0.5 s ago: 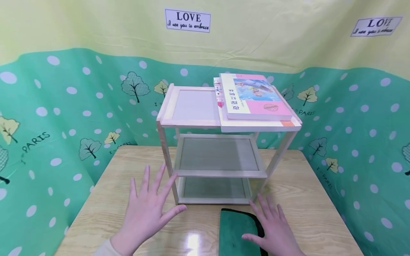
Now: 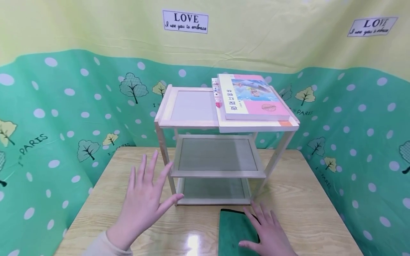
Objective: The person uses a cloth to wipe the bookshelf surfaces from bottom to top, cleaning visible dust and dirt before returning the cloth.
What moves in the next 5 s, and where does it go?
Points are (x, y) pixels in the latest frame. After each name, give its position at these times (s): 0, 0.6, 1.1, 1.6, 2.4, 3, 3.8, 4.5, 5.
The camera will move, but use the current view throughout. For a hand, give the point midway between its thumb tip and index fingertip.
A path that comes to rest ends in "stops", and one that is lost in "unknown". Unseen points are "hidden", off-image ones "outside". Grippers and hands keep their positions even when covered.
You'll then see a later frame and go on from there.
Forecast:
left hand: (172, 180) (171, 158) (167, 136) (169, 117) (171, 122) stops
right hand: (240, 227) (232, 237) (230, 241) (229, 243) (226, 246) (226, 245) (230, 236) stops

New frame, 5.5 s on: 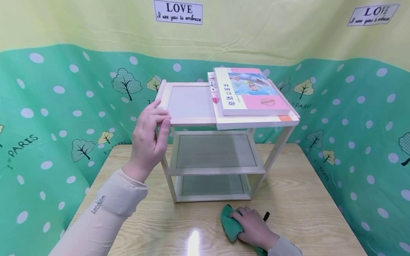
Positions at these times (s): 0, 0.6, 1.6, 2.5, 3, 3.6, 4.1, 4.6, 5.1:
green cloth with black trim: (238, 225) (238, 219) (237, 198) (234, 193) (235, 192) stops
right hand: (232, 228) (233, 220) (233, 200) (231, 194) (231, 195) (229, 199) stops

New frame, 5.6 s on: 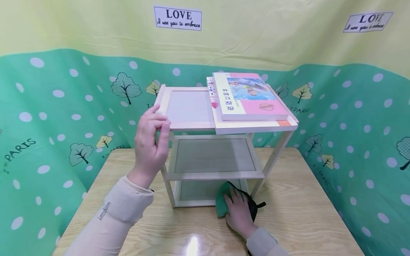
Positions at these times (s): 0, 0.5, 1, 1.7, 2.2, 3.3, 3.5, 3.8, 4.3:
green cloth with black trim: (233, 200) (228, 202) (224, 203) (220, 202) (216, 203) (210, 202) (209, 202) (207, 203) (205, 203)
right hand: (224, 205) (217, 207) (212, 208) (208, 208) (204, 208) (197, 207) (197, 208) (194, 208) (192, 208)

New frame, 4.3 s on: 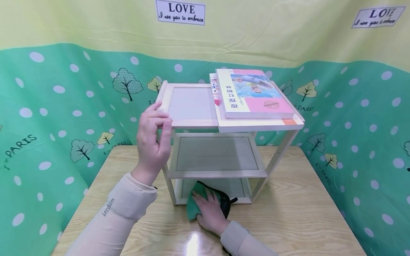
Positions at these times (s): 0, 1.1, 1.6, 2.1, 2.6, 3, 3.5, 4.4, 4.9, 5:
green cloth with black trim: (206, 201) (198, 205) (198, 204) (200, 204) (202, 203) (206, 203) (212, 203) (216, 203) stops
right hand: (193, 206) (185, 214) (186, 212) (191, 210) (194, 210) (199, 209) (204, 208) (209, 207) (212, 207) (213, 207)

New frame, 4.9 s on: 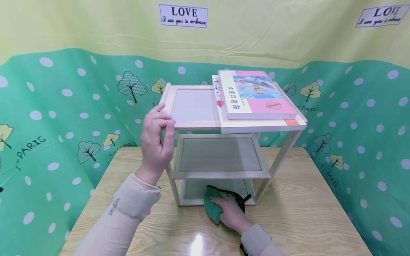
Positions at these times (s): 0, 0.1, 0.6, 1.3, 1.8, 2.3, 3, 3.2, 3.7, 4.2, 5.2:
green cloth with black trim: (222, 203) (222, 203) (225, 203) (227, 203) (230, 202) (232, 202) (233, 200) (233, 200) (233, 200) (233, 201) (230, 202)
right hand: (215, 208) (216, 207) (219, 207) (222, 207) (225, 207) (228, 206) (233, 204) (232, 204) (232, 203) (228, 207) (224, 207)

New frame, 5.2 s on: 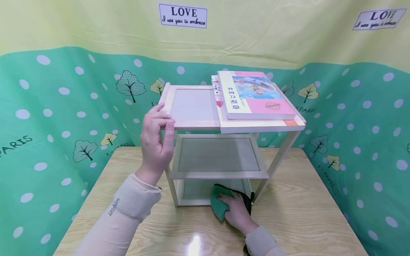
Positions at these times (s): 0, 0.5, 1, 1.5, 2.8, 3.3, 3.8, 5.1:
green cloth with black trim: (229, 202) (228, 202) (224, 202) (222, 203) (216, 203) (214, 204) (211, 203) (202, 204)
right hand: (222, 207) (220, 208) (217, 207) (214, 208) (208, 209) (206, 208) (203, 209) (193, 210)

